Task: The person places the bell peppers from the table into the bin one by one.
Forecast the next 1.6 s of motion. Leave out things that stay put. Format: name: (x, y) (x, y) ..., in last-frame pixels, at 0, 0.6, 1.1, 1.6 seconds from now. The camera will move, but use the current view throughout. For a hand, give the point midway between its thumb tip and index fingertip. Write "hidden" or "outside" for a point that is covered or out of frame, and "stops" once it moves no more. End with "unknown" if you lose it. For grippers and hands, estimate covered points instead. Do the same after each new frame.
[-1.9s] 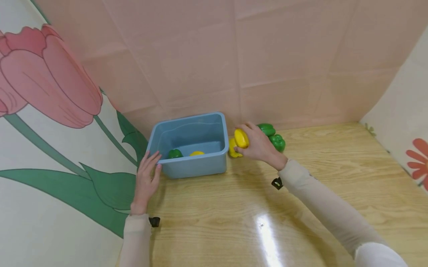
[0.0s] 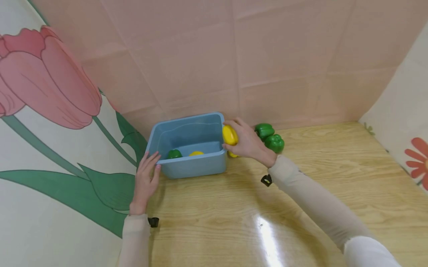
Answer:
yellow bell pepper: (230, 135) (227, 133) (225, 132) (222, 131)
right hand: (231, 135) (228, 133) (226, 132) (223, 130)

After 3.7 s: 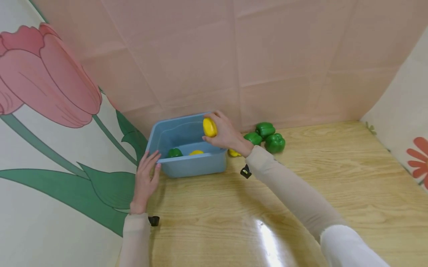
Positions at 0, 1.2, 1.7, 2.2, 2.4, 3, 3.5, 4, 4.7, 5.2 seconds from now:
yellow bell pepper: (210, 128) (207, 132) (206, 132) (202, 131) (202, 131) (201, 132) (199, 132) (197, 133) (202, 141) (202, 141)
right hand: (211, 127) (207, 131) (206, 132) (202, 132) (202, 132) (200, 133) (199, 133) (196, 134) (194, 133) (193, 132)

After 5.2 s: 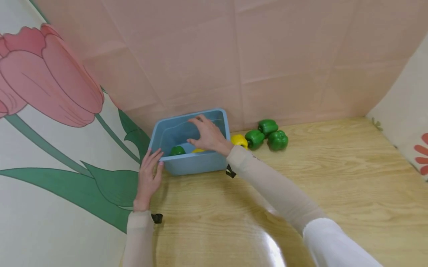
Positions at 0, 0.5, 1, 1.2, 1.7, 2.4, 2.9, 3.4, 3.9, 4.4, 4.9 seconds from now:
right hand: (194, 131) (197, 130) (201, 131) (202, 130) (207, 131) (217, 132) (226, 131) (231, 131) (239, 131) (246, 129) (252, 129)

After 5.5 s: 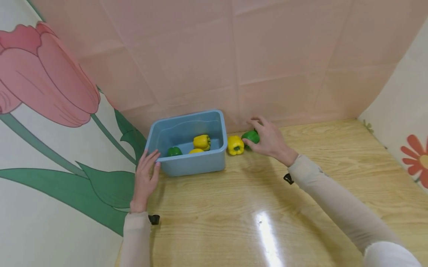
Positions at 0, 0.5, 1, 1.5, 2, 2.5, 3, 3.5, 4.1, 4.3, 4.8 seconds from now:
right hand: (252, 131) (256, 132) (259, 132) (260, 134) (263, 134) (266, 134) (269, 134) (271, 136) (273, 139) stops

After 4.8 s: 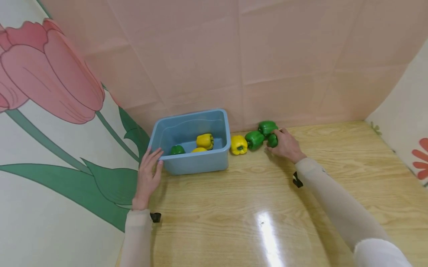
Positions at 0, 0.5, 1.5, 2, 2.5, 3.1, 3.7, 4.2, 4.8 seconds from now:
green bell pepper: (273, 140) (273, 140) (276, 139) (276, 139) (277, 138) (275, 137) (273, 134) (271, 133) (269, 131)
right hand: (278, 140) (278, 140) (280, 140) (281, 139) (282, 138) (281, 136) (277, 136) (275, 134) (271, 132)

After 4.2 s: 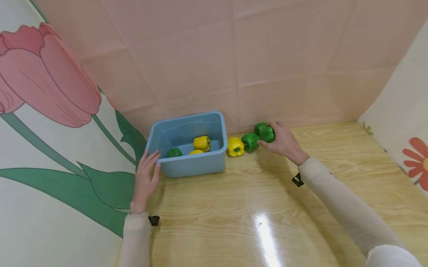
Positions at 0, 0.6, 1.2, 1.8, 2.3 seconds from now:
green bell pepper: (267, 134) (265, 132) (262, 130) (259, 128) (256, 126)
right hand: (271, 136) (267, 133) (265, 132) (261, 129) (258, 128)

